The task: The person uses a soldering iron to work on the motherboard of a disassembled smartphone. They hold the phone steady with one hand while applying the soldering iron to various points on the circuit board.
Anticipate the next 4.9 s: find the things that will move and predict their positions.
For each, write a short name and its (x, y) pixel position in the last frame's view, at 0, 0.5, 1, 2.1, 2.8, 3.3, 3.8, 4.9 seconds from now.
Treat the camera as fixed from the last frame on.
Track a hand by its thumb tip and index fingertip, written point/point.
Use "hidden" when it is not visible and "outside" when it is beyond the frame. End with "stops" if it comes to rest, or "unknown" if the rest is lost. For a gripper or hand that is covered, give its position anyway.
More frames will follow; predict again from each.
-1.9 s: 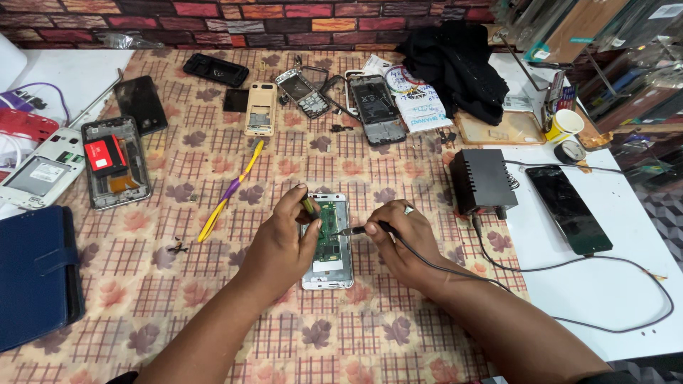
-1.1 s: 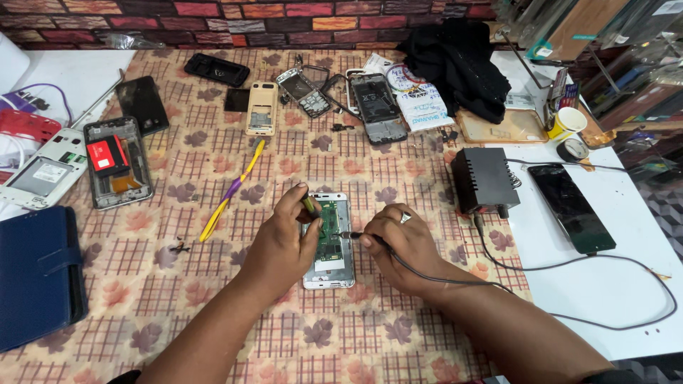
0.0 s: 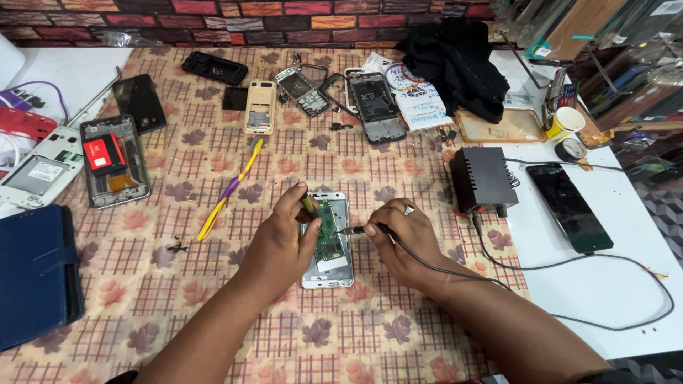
right hand: (367, 227)/(374, 223) (365, 230)/(372, 226) (363, 232)/(371, 228) (360, 241)/(366, 240) (363, 232)/(370, 229) (362, 242)/(366, 239) (370, 224)/(378, 222) (370, 223)/(377, 224)

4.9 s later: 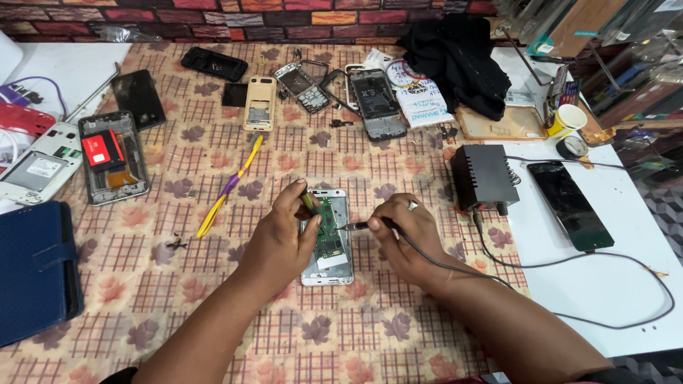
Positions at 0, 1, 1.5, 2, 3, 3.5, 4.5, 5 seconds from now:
black corded soldering iron: (365, 225) (362, 226) (361, 228) (361, 227) (370, 207) (366, 205) (378, 248) (385, 271)
white opened smartphone frame: (328, 239) (327, 238) (328, 238) (328, 237) (328, 243) (330, 238) (340, 237) (343, 250)
green phone motherboard: (328, 229) (328, 229) (328, 229) (327, 228) (328, 231) (332, 227) (342, 227) (349, 245)
left hand: (317, 222)/(299, 183) (319, 221)/(304, 183) (321, 221)/(305, 184) (322, 222)/(308, 185) (310, 220)/(301, 183) (315, 217)/(303, 187) (314, 229)/(316, 201) (315, 228)/(314, 201)
right hand: (371, 220)/(378, 221) (368, 222)/(374, 220) (367, 225)/(374, 221) (366, 223)/(372, 220) (374, 209)/(378, 209) (371, 215)/(375, 211) (378, 223)/(383, 215) (390, 282)/(391, 269)

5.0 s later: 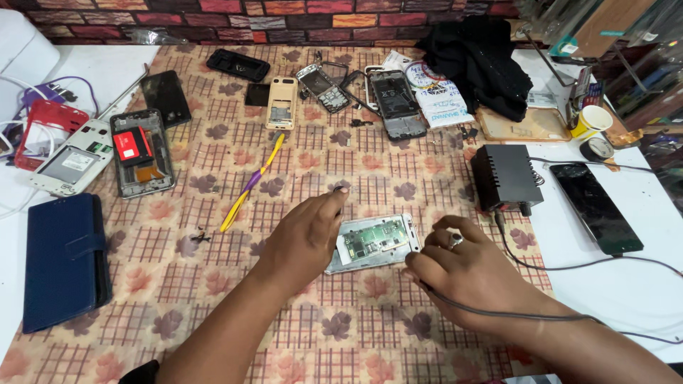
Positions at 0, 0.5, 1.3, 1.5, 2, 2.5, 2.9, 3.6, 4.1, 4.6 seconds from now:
black corded soldering iron: (412, 266) (434, 252) (425, 191) (426, 194) (424, 212) (421, 207) (415, 206) (398, 197) (397, 201) (390, 200)
green and black screwdriver: hidden hidden (347, 204) (337, 200) (327, 208) (335, 207) (335, 206) (338, 206) (330, 211) (331, 202)
white opened smartphone frame: (370, 243) (373, 243) (367, 216) stops
green phone motherboard: (375, 239) (376, 239) (370, 204) (368, 208) (373, 204) (374, 203) (375, 204) (371, 202) (371, 199) (368, 196)
left hand: (338, 222)/(340, 194) (335, 217)/(327, 199) (353, 224)/(347, 196) (343, 218)/(334, 190) (335, 222)/(311, 195) (341, 223)/(324, 198) (343, 223)/(325, 196) (349, 223)/(331, 196) (343, 229)/(323, 199) (341, 219)/(322, 193)
right hand: (418, 277)/(419, 264) (436, 253)/(443, 241) (438, 186)/(438, 185) (434, 191)/(436, 189) (436, 213)/(432, 205) (429, 222)/(432, 205) (424, 215)/(424, 203) (409, 199)/(405, 190) (411, 212)/(410, 200) (403, 209)/(399, 199)

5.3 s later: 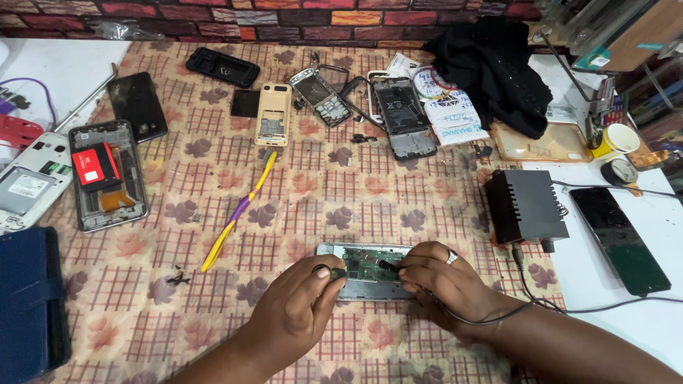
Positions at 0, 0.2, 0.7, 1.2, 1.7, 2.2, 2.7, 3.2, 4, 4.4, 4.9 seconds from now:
black corded soldering iron: (393, 268) (390, 269) (389, 269) (388, 273) (389, 272) (389, 273) (408, 238) (406, 239) (405, 244) (399, 246) (383, 224)
right hand: (406, 281)/(407, 271) (408, 290)/(403, 274) (403, 290)/(400, 273) (406, 295)/(401, 279) (403, 292)/(399, 279) (404, 295)/(399, 282) (427, 243)/(421, 235) (426, 241)/(420, 235) (423, 247)/(417, 239) (411, 253)/(407, 243) (390, 219)/(391, 214)

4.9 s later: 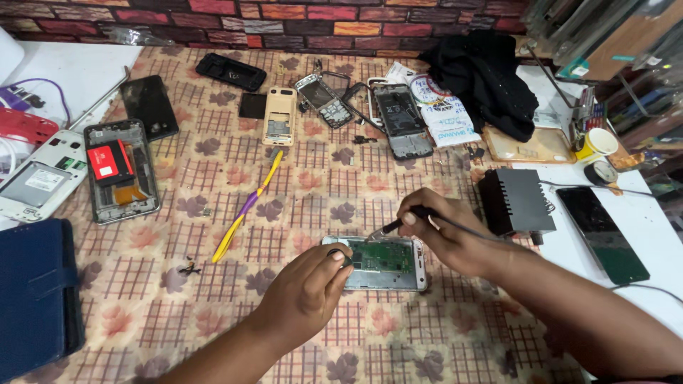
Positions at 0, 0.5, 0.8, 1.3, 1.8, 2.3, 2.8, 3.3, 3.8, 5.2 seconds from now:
black corded soldering iron: (396, 224) (402, 232) (400, 237) (398, 239) (398, 245) (398, 248) (397, 249) (398, 251) (396, 252) (390, 263)
left hand: (350, 272)/(337, 256) (352, 283)/(338, 273) stops
right hand: (404, 219)/(404, 214) (416, 227)/(416, 223) (412, 236)/(416, 229) (408, 241)/(416, 229) (407, 250)/(414, 240) (405, 254)/(409, 242) (404, 257)/(408, 246) (405, 260)/(408, 250) (403, 262)/(406, 255) (401, 281)/(402, 272)

